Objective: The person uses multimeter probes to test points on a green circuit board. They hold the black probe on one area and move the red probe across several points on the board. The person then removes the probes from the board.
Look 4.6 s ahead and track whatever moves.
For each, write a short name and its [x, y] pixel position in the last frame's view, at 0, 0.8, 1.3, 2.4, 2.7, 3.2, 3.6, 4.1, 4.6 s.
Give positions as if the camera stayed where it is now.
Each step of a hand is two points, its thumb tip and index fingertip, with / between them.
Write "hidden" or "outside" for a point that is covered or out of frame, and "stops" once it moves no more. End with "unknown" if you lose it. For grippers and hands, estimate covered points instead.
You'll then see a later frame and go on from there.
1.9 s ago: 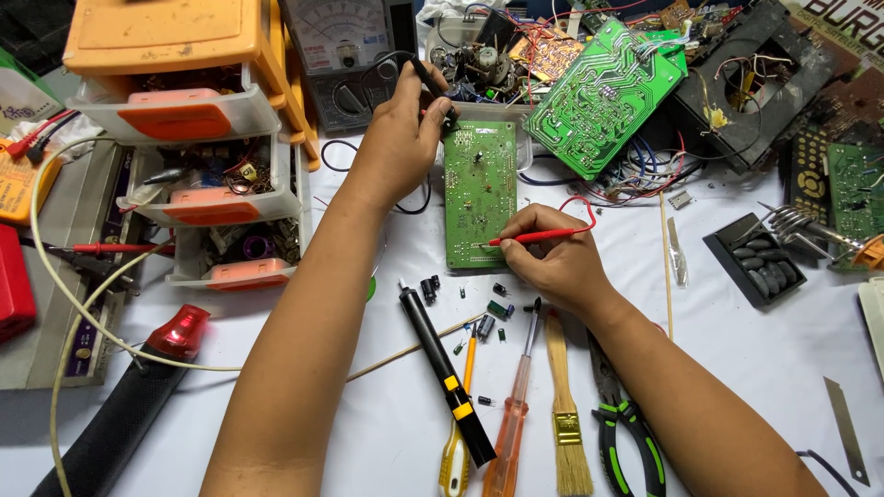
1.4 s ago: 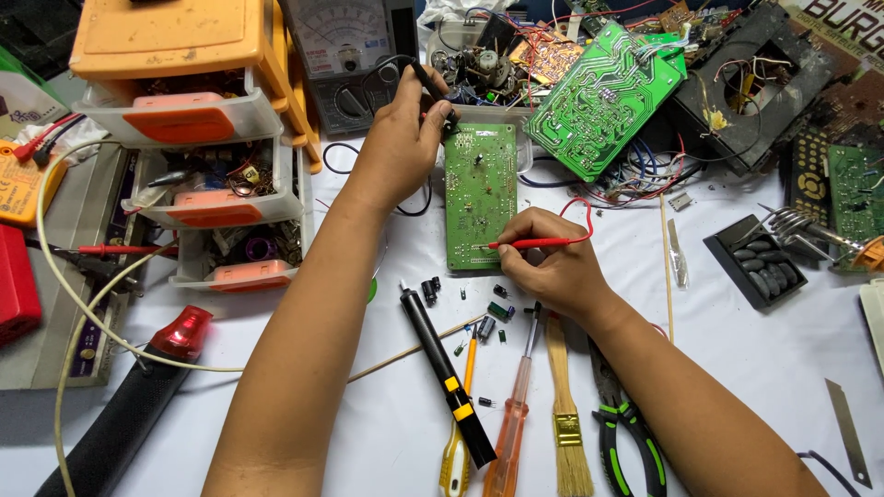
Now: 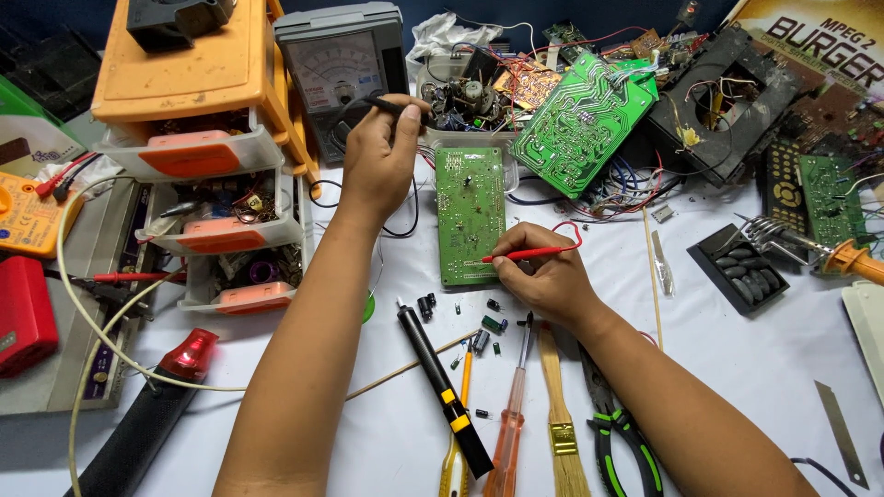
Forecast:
black multimeter probe: [394, 109] [422, 125] stops
left hand: [412, 110]/[428, 111] [438, 127]/[443, 135] [438, 127]/[445, 132] [436, 130]/[442, 138] stops

